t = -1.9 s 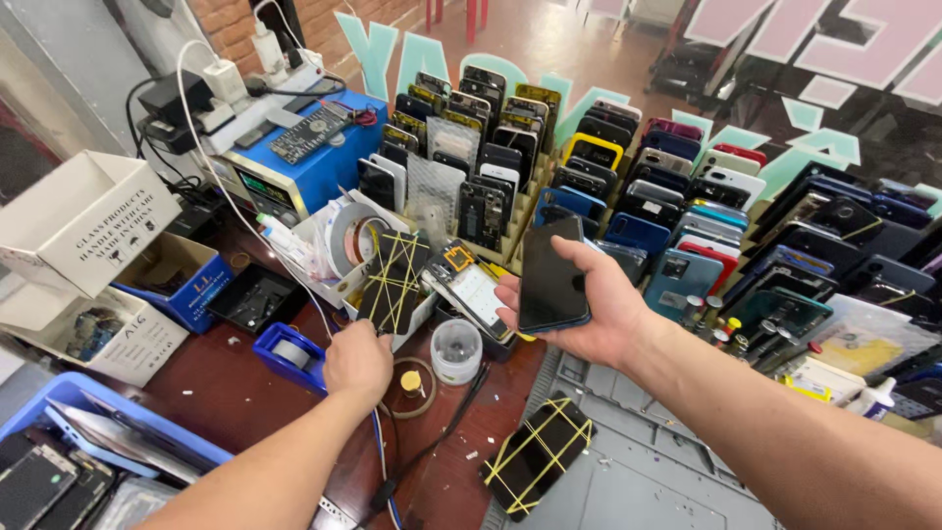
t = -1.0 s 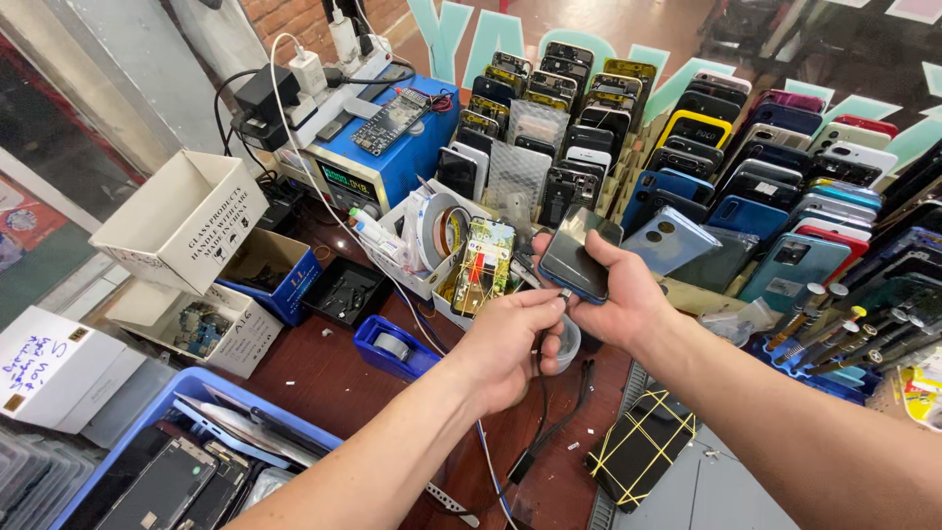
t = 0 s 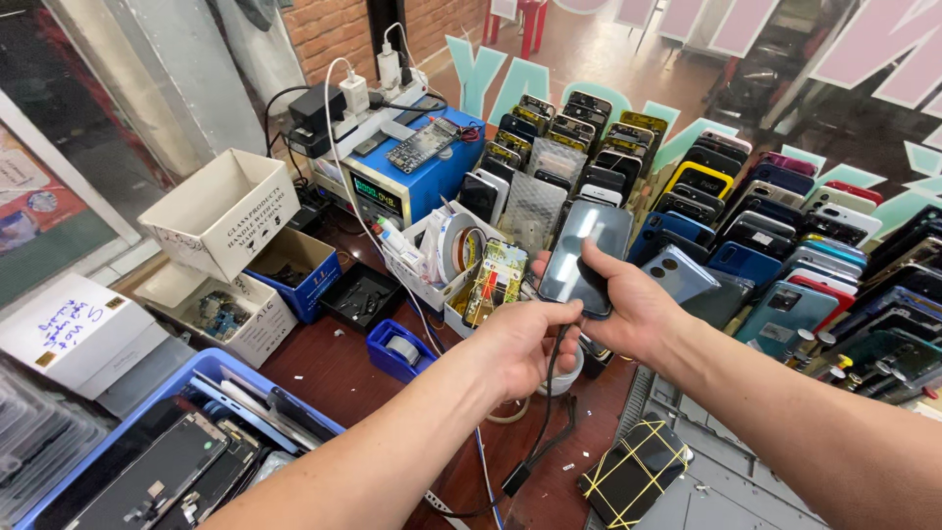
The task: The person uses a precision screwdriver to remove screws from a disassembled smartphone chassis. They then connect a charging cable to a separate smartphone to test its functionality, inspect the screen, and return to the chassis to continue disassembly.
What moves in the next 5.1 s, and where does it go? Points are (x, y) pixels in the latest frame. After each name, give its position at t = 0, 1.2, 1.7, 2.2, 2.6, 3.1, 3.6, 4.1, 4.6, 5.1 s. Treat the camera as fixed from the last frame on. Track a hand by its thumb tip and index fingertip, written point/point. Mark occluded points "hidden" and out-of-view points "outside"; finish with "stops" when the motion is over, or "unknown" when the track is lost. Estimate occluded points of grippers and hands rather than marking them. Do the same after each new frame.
blue smartphone with black screen and open back: (586, 258) (555, 260) (551, 268) (554, 272) (553, 272) (555, 272) (544, 267) (541, 270) (541, 270) (540, 278)
black charging cable: (542, 430) (543, 440) (554, 446) (566, 448) (565, 445) (565, 444) (551, 438) (551, 442) stops
left hand: (576, 305)/(577, 318) (562, 330)/(564, 330) (534, 325)/(533, 328) (544, 333)/(544, 334) (541, 334)/(542, 334) (538, 333)/(543, 333) (551, 344)/(552, 346) (555, 348)/(554, 343) (553, 339)/(555, 340) (555, 355)/(555, 353)
right hand: (593, 239)/(555, 249) (599, 218)/(521, 243) (579, 240)/(517, 258) (582, 253)/(523, 267) (582, 251)/(521, 266) (583, 251)/(524, 268) (572, 246)/(513, 257) (569, 251)/(509, 264) stops

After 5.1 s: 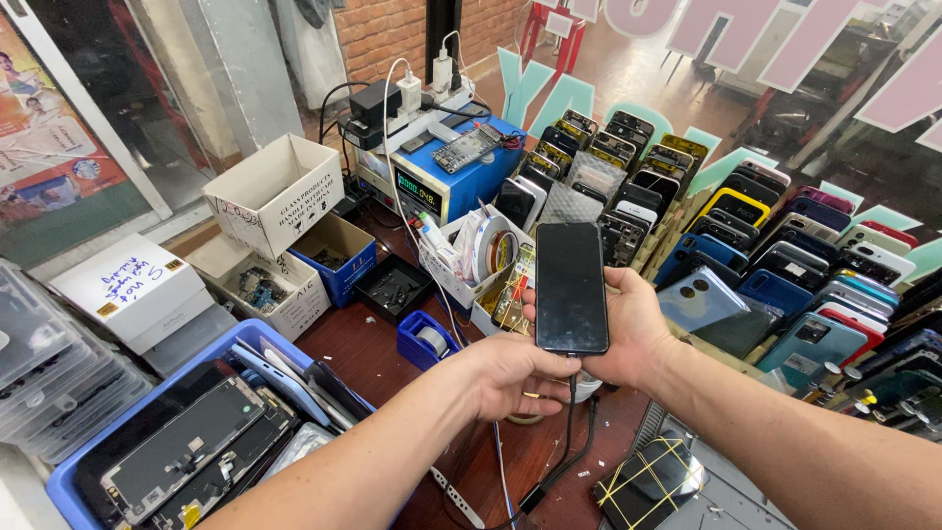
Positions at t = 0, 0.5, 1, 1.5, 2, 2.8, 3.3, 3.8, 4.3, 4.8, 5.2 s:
blue smartphone with black screen and open back: (570, 287) (566, 288) (563, 290) (564, 286) (563, 285) (520, 306) (442, 375) (277, 390) (258, 389) (265, 395) (234, 372)
black charging cable: (565, 456) (566, 457) (562, 458) (554, 452) (546, 449) (507, 480) outside outside outside outside outside
left hand: (578, 364)/(577, 362) (574, 359)/(574, 360) (573, 354)/(573, 360) (573, 345)/(569, 352) (568, 344)/(566, 350) (529, 366)/(526, 365) (455, 416)/(453, 406) (324, 411)/(333, 399) (293, 406)/(318, 394) (290, 396)/(321, 392) (254, 367)/(289, 360)
right hand: (600, 268)/(539, 275) (594, 269)/(535, 278) (591, 270)/(531, 281) (596, 267)/(533, 272) (594, 267)/(531, 269) (536, 277)/(499, 294) (443, 368)/(425, 371) (361, 464)/(377, 435) (346, 455)/(362, 433) (334, 468)/(349, 440) (342, 445)/(346, 440)

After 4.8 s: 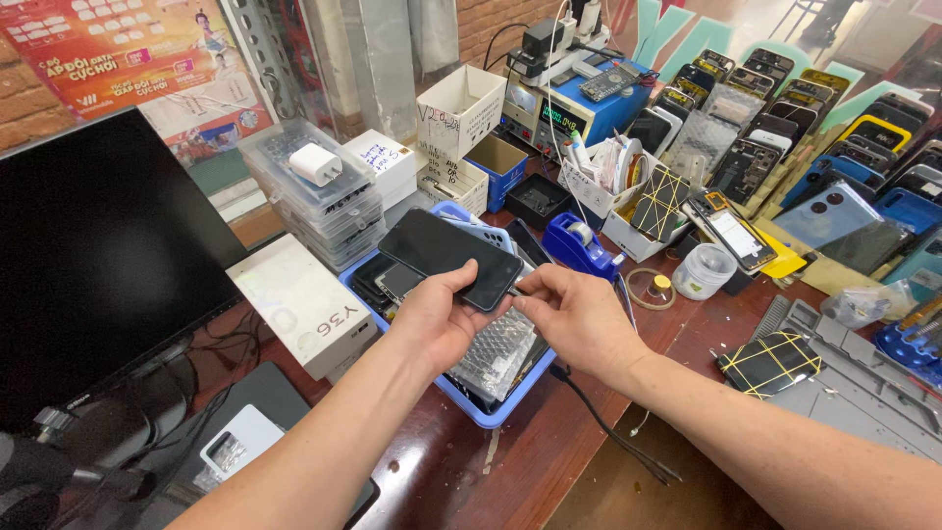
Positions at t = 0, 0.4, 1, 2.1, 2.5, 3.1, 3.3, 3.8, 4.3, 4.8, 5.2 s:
blue smartphone with black screen and open back: (450, 259) (429, 239) (455, 238) (461, 243) (465, 247) (465, 246) (467, 246) (469, 247) (469, 247) (474, 251) (487, 250)
black charging cable: (581, 396) (580, 394) (563, 352) hidden hidden hidden hidden hidden hidden (572, 342) (582, 336)
left hand: (471, 260)/(488, 264) (446, 235)/(466, 237) (472, 241)/(492, 248) (488, 267)/(498, 264) (491, 273)/(500, 271) (490, 266)/(498, 267) (490, 264)/(500, 266) (492, 264)/(501, 264) (490, 263)/(502, 263) (488, 265)/(498, 267) (476, 246)/(489, 249)
right hand: (516, 303)/(522, 290) (524, 286)/(521, 289) (525, 277)/(519, 298) (521, 298)/(521, 306) (522, 299)/(525, 311) (526, 293)/(528, 306) (526, 293)/(528, 308) (527, 295)/(528, 309) (527, 294)/(529, 308) (529, 290)/(530, 303) (544, 289)/(543, 300)

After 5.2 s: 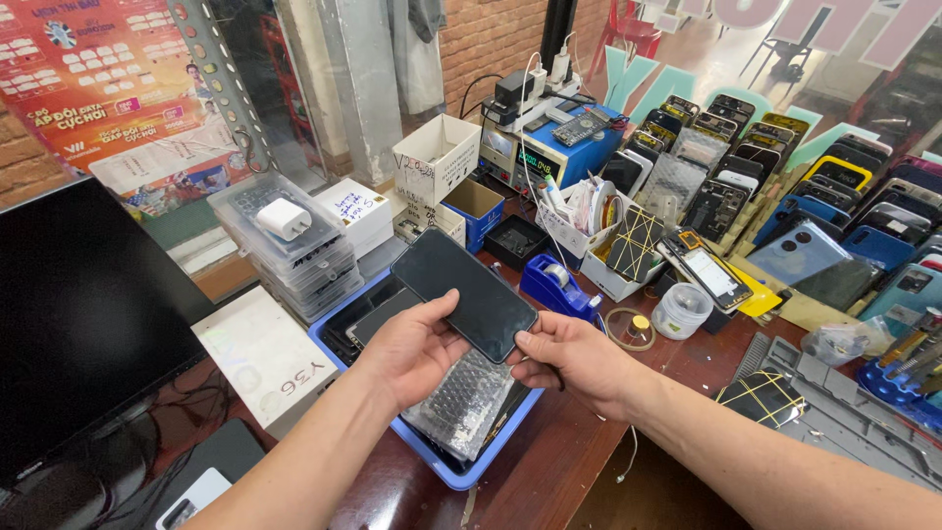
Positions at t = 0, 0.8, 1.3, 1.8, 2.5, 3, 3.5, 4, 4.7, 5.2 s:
blue smartphone with black screen and open back: (464, 294) (472, 289) (496, 273) (483, 274) (482, 277) (482, 279) (481, 277) (483, 275) (487, 283) (487, 282)
black charging cable: (561, 381) (553, 375) (559, 375) (553, 374) (544, 377) stops
left hand: (452, 291)/(466, 294) (471, 300)/(486, 308) (491, 281)/(504, 291) (480, 290)/(491, 295) (475, 292)/(484, 301) (476, 292)/(482, 301) (477, 290)/(484, 300) (472, 282)/(482, 278) (465, 281)/(477, 271) (468, 283)/(477, 272)
right hand: (521, 334)/(521, 344) (524, 328)/(523, 339) (542, 319)/(536, 328) (524, 318)/(514, 318) (514, 322)/(505, 325) (517, 324)/(508, 326) (517, 321)/(507, 323) (519, 321)/(510, 325) (525, 328)/(513, 331) (524, 328)/(513, 331)

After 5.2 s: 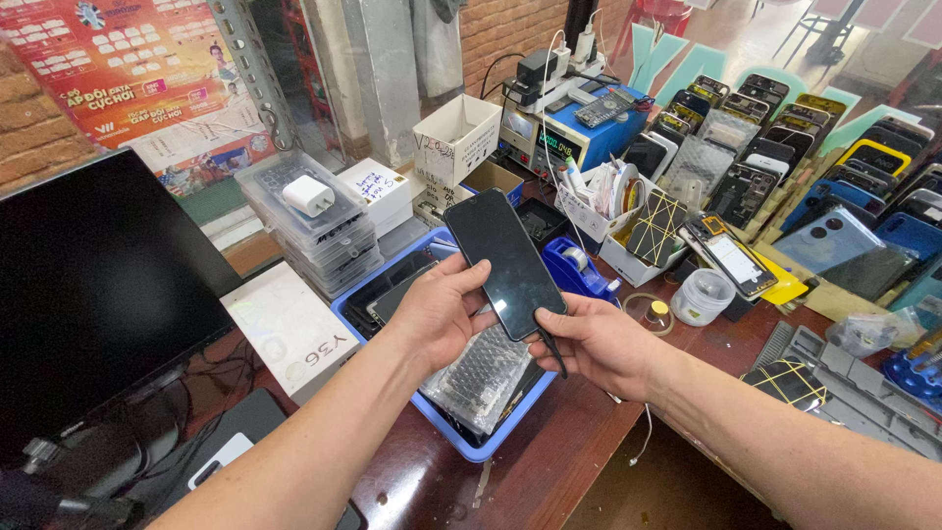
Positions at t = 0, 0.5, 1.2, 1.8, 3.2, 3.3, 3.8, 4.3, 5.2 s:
blue smartphone with black screen and open back: (505, 264) (507, 264) (495, 266) (487, 263) (550, 243) (575, 236) (637, 246) (616, 250) (593, 235)
black charging cable: (561, 364) (559, 363) (564, 360) hidden (611, 374) (626, 372) stops
left hand: (486, 263)/(496, 253) (487, 267)/(496, 253) (473, 264)/(483, 254) (469, 261)/(476, 253) (552, 198)/(597, 203) (572, 191)/(595, 197) (620, 223)/(630, 222) (598, 223)/(608, 225) (567, 214)/(582, 213)
right hand: (541, 310)/(530, 313) (540, 316)/(532, 314) (541, 326)/(524, 309) (532, 317)/(536, 327) (616, 289)/(605, 288) (638, 282)/(626, 280) (678, 252)/(664, 253) (643, 227)/(634, 230) (633, 213)/(613, 215)

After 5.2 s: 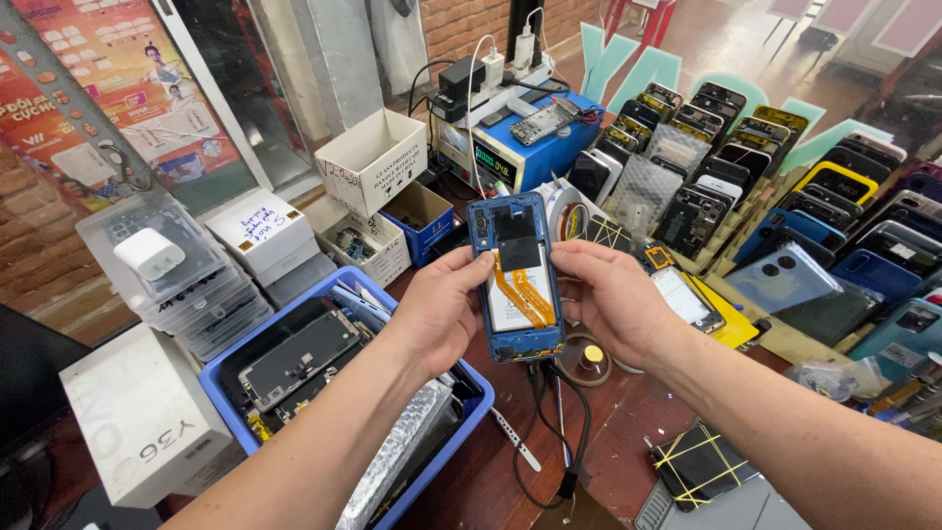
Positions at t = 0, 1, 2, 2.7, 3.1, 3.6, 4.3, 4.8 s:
blue smartphone with black screen and open back: (517, 277) (545, 286) (550, 292) (476, 251) (502, 299) (622, 323) (670, 315) (670, 315)
black charging cable: (548, 421) (548, 421) (548, 421) (616, 438) (614, 431) (619, 441) (633, 451) (644, 444)
black phone wrapped in yellow rubber bands: (605, 237) (605, 237) (605, 237) (605, 237) (605, 237) (605, 237) (582, 265) (581, 272)
left hand: (486, 254)/(505, 251) (525, 284)/(538, 265) (527, 288)/(541, 270) (465, 238)/(489, 234) (530, 247)/(519, 278) (636, 261)/(649, 302) (574, 294)/(539, 263) (573, 281)/(574, 281)
right hand: (560, 252)/(539, 253) (568, 277)/(555, 265) (572, 252)/(556, 271) (596, 327)/(586, 338) (614, 311)/(603, 307) (659, 323)/(656, 336) (689, 329)/(689, 340) (729, 315)/(700, 332)

